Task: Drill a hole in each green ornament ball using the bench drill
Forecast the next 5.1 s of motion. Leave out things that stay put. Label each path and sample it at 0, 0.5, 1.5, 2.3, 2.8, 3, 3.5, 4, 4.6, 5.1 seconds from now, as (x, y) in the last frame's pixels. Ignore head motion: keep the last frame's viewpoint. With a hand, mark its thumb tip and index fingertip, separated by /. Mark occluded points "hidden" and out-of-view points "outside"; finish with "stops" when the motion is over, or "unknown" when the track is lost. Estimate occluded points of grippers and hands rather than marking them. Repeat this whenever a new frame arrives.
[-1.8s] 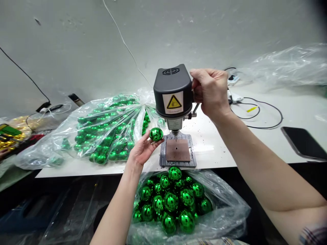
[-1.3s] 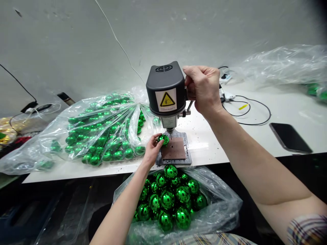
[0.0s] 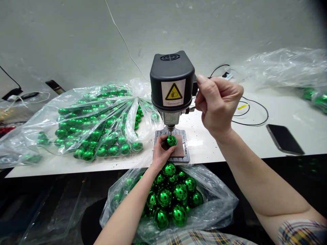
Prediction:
shiny green ornament ball: hidden hidden hidden (138, 117) (140, 120) (145, 128) (162, 137) (170, 140) stops
drill feed lever with red knob: (197, 105) (195, 112) (197, 103) (195, 103) (195, 104) (196, 104) (198, 101) (198, 100) (197, 102) (195, 107)
left hand: (177, 146)/(168, 137) (176, 146)/(169, 138) (172, 147)/(164, 140) (138, 122)/(139, 118) (135, 117)/(138, 117) (142, 123)/(144, 124) (163, 139)/(160, 131) (174, 145)/(169, 134) (177, 147)/(170, 135) (178, 147)/(169, 136)
right hand: (199, 76)/(200, 104) (199, 106)/(198, 129) (199, 67)/(200, 94) (197, 67)/(197, 93) (199, 69)/(198, 95) (196, 67)/(198, 93) (195, 49)/(198, 82) (198, 46)/(197, 82) (200, 53)/(198, 87) (199, 75)/(198, 103)

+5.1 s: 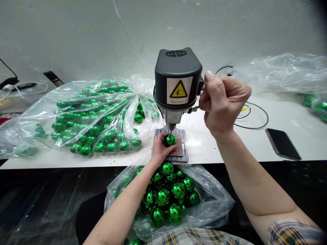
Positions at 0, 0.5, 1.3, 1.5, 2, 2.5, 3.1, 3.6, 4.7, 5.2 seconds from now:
shiny green ornament ball: (171, 140) (171, 140) (171, 141) (170, 141) (152, 184) hidden hidden hidden hidden hidden
shiny green ornament ball: hidden hidden hidden hidden hidden (138, 114) (151, 131) (167, 136) (171, 140) (171, 140)
drill feed lever with red knob: (199, 106) (199, 110) (198, 116) (197, 117) (198, 102) (198, 101) (202, 99) (203, 100) (201, 101) (198, 111)
right hand: (207, 73)/(203, 102) (205, 85)/(202, 113) (196, 126)/(206, 143) (194, 127)/(201, 142) (203, 62)/(204, 89) (203, 63)/(201, 89) (202, 49)/(204, 80) (203, 45)/(204, 79) (209, 46)/(203, 83) (201, 104)/(202, 128)

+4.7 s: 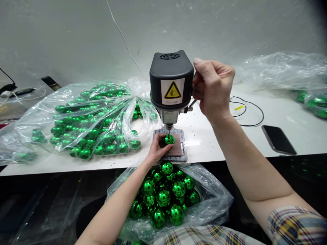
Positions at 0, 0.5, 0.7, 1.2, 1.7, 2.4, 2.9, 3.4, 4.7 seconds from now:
shiny green ornament ball: (169, 140) (169, 140) (170, 140) (168, 140) (158, 199) hidden hidden hidden hidden
shiny green ornament ball: hidden hidden hidden hidden hidden hidden hidden (136, 112) (165, 137)
drill feed lever with red knob: (195, 101) (192, 111) (192, 114) (192, 109) (192, 105) (191, 101) (191, 101) (191, 100) (196, 105)
left hand: (173, 144)/(166, 136) (174, 144)/(167, 137) (173, 144)/(167, 137) (172, 143)/(165, 137) (165, 221)/(159, 195) unknown
right hand: (198, 49)/(195, 83) (194, 104)/(197, 126) (191, 120)/(202, 138) (199, 92)/(197, 115) (196, 67)/(197, 92) (194, 70)/(193, 93) (193, 70)/(193, 94) (194, 70)/(192, 93) (200, 67)/(197, 96)

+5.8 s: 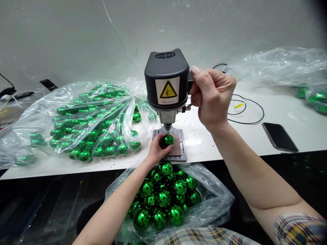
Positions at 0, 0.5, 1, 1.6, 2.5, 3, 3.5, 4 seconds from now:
shiny green ornament ball: hidden hidden hidden hidden (136, 113) (154, 141) (163, 140) (168, 139)
drill feed lever with red knob: (191, 104) (190, 105) (189, 111) (190, 104) (189, 96) (192, 98) stops
left hand: (172, 145)/(167, 135) (173, 145)/(167, 135) (172, 145)/(166, 136) (172, 143)/(164, 136) (141, 117)/(136, 110) (157, 142)/(154, 135) (166, 143)/(164, 133) (171, 144)/(167, 134)
right hand: (193, 64)/(194, 96) (192, 73)/(193, 101) (192, 107)/(195, 129) (193, 75)/(194, 102) (188, 50)/(191, 79) (192, 43)/(193, 76) (192, 52)/(195, 77) (190, 40)/(196, 77)

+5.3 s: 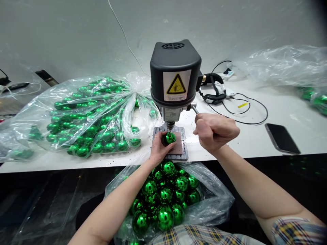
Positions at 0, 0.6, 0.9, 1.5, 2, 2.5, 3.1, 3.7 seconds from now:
shiny green ornament ball: (170, 138) (159, 166) hidden hidden hidden hidden hidden hidden
shiny green ornament ball: (135, 130) (135, 130) (135, 130) (128, 123) (122, 116) (151, 133) (165, 137) (168, 136)
drill feed lever with red knob: (196, 112) (199, 96) (196, 97) (198, 97) (199, 96) (201, 95) stops
left hand: (176, 143)/(167, 134) (168, 178)/(161, 159) (175, 234)/(173, 196) (137, 133)/(140, 130) (128, 114)/(123, 111) (153, 132)/(151, 127) (167, 139)/(163, 130) (170, 141)/(167, 130)
right hand: (196, 122)/(206, 140) (203, 52)/(204, 74) (203, 54)/(203, 76) (203, 53)/(202, 75) (202, 49)/(204, 76) (204, 45)/(205, 75) (213, 26)/(205, 75) (212, 26)/(204, 75)

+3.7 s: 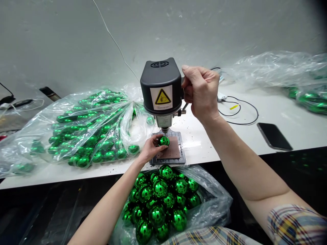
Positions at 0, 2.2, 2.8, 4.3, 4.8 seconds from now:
drill feed lever with red knob: (186, 104) hidden (185, 110) (191, 103) (192, 98)
open clear plastic bag of green balls: (169, 201) (169, 201) (169, 201) (171, 206) (172, 210)
left hand: (168, 146)/(164, 136) (171, 148)/(165, 140) (171, 147)/(163, 140) outside outside

